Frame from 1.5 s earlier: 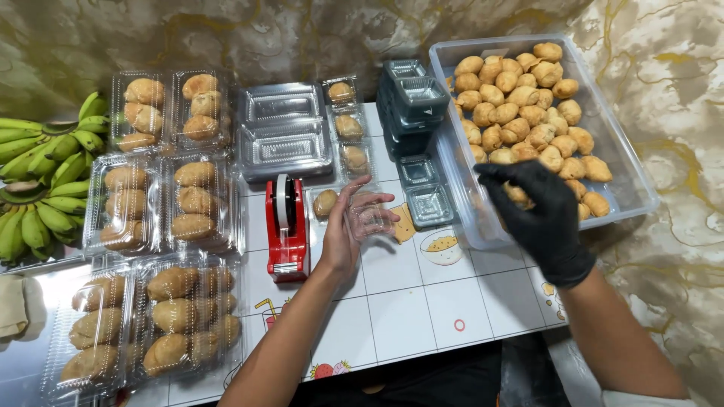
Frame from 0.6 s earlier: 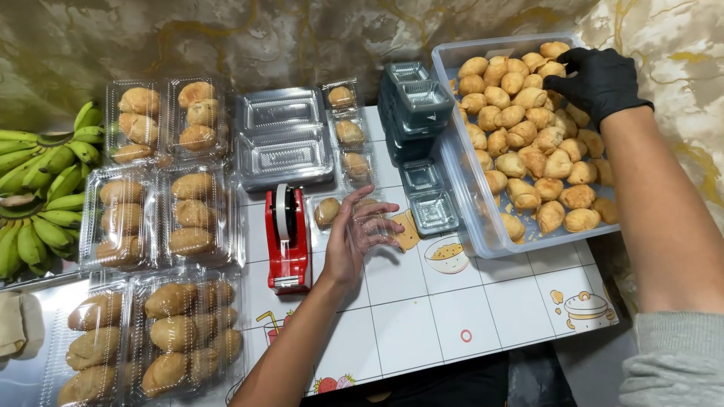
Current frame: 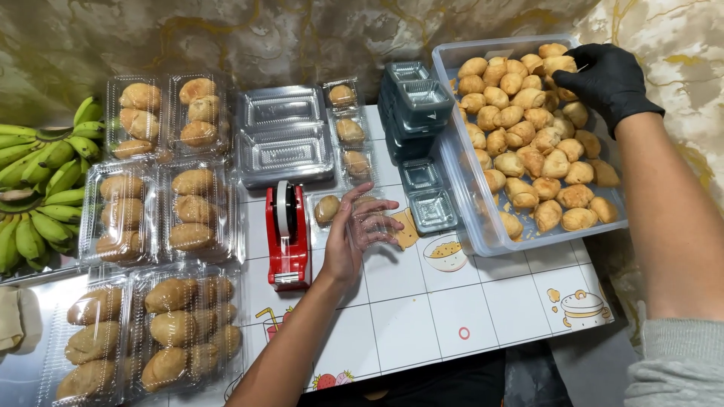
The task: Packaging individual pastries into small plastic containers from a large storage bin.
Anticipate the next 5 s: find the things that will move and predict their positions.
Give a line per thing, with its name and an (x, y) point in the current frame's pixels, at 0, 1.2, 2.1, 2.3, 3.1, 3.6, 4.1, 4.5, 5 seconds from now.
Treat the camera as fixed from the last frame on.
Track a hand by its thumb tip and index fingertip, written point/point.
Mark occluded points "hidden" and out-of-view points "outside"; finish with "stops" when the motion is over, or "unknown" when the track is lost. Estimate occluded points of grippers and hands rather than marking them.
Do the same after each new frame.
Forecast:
golden oval pastry: (559, 67) (514, 111) (520, 117) (522, 112) (522, 111) (513, 114) (507, 117) (499, 121) (497, 120)
right hand: (557, 76)/(569, 56) (518, 120)/(515, 95) (526, 111)/(518, 101) (539, 103)/(520, 95) (530, 102)/(513, 92) (515, 120)/(511, 98) (508, 125)/(509, 99) (498, 133)/(505, 103) (498, 127)/(504, 100)

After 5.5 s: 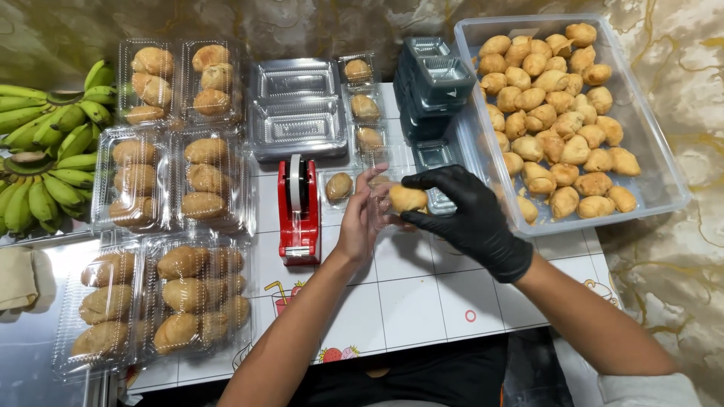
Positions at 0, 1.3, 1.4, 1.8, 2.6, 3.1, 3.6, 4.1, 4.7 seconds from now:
golden oval pastry: (407, 199) (388, 195) (388, 197) (390, 198) (391, 202) (396, 202) (427, 194) (535, 57) (521, 51)
right hand: (402, 213)/(409, 179) (393, 210)/(398, 182) (399, 208)/(398, 183) (395, 212)/(400, 184) (394, 213)/(402, 184) (393, 215)/(403, 181) (417, 207)/(440, 170) (531, 63)/(544, 46) (514, 54)/(531, 37)

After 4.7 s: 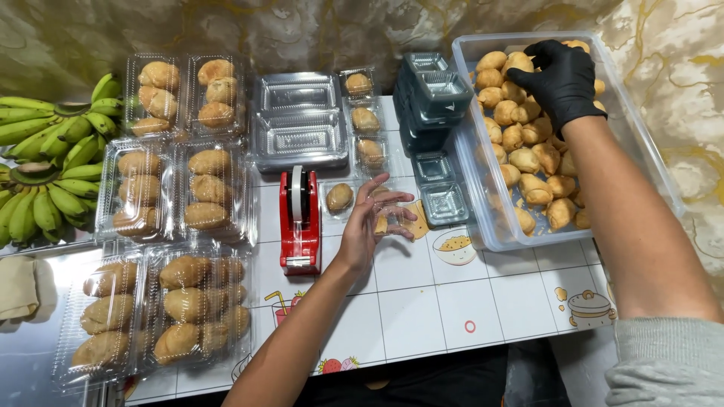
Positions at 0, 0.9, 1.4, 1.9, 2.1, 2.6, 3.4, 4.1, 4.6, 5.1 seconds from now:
right hand: (511, 70)/(528, 54) (408, 201)/(410, 196) (386, 226)/(396, 215) (500, 60)/(504, 59) (494, 60)/(498, 59) (559, 95)/(565, 88) (633, 162)/(625, 153) (615, 149)/(610, 129) (610, 167)/(605, 133) (616, 163)/(604, 130)

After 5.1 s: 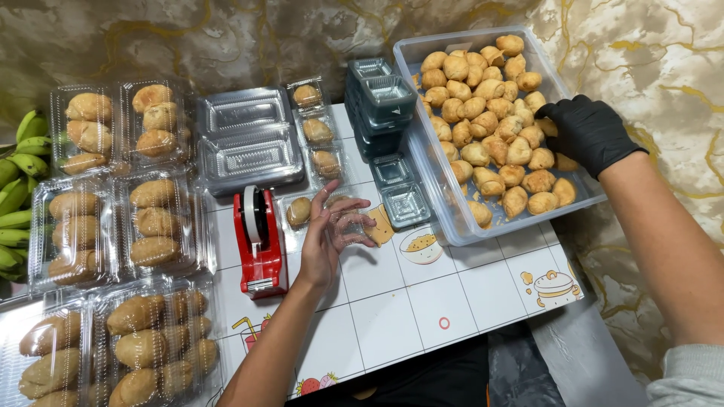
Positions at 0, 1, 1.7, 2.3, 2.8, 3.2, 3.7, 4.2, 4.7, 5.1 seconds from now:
golden oval pastry: (546, 127) (553, 124) (526, 120) (358, 217) (340, 222) (336, 221) (338, 220) (346, 226) (344, 222) (337, 222)
left hand: (327, 208)/(338, 182) (329, 209)/(339, 182) (328, 208)/(339, 182) (325, 210)/(336, 182) (320, 208)/(327, 180) (317, 207)/(326, 186) (316, 206)/(325, 195) (321, 206)/(343, 198) (318, 204)/(338, 192) (338, 225)/(327, 198)
right hand: (560, 146)/(545, 116) (551, 141)/(548, 112) (538, 130)/(522, 102) (371, 227)/(351, 203) (344, 234)/(344, 209) (347, 209)/(350, 189) (375, 173)/(375, 170) (380, 169)/(369, 178) (359, 197)/(354, 206) (341, 229)/(339, 199)

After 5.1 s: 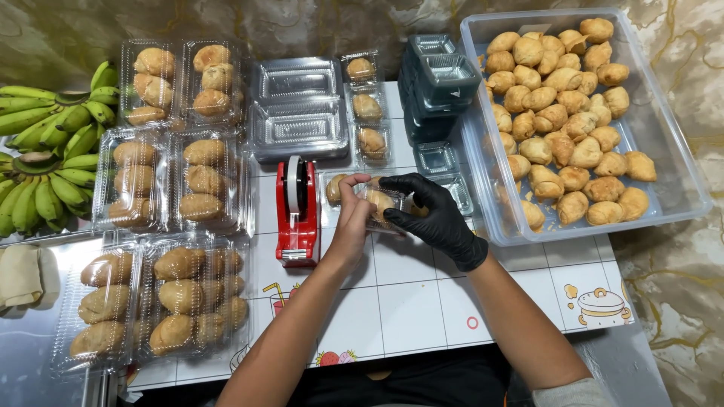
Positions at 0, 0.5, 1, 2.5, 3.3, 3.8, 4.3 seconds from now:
small clear plastic clamshell container: (382, 208) (405, 195) (405, 194) (407, 200) stops
golden oval pastry: (380, 206) (402, 195) (405, 190) (408, 200) (413, 200) (413, 195) (414, 193)
left hand: (379, 209)/(372, 180) (382, 195)/(381, 187) (387, 194)/(386, 211) (379, 200)/(385, 209) (386, 203)/(391, 213) (381, 202)/(388, 211) (387, 207)/(386, 211)
right hand: (381, 214)/(383, 182) (397, 189)/(400, 164) (401, 183)/(401, 164) (414, 174)/(406, 167) (409, 178)/(409, 170) (390, 201)/(400, 175) (395, 194)/(404, 172)

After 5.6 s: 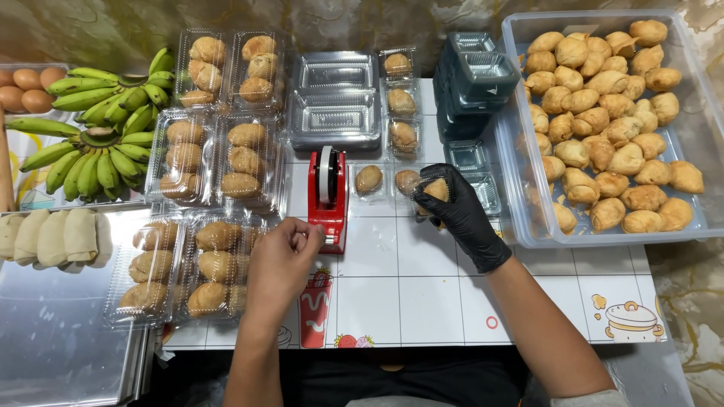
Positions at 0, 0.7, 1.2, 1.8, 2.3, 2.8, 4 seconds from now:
strip of clear tape: hidden hidden (333, 256) (398, 188) (413, 191) (412, 195) (412, 213)
left hand: (316, 232)/(316, 244) (319, 255)/(315, 268) (365, 272)/(363, 268) (396, 215)/(395, 185) (397, 218)/(396, 194) (404, 217)/(394, 186) (402, 217)/(399, 223)

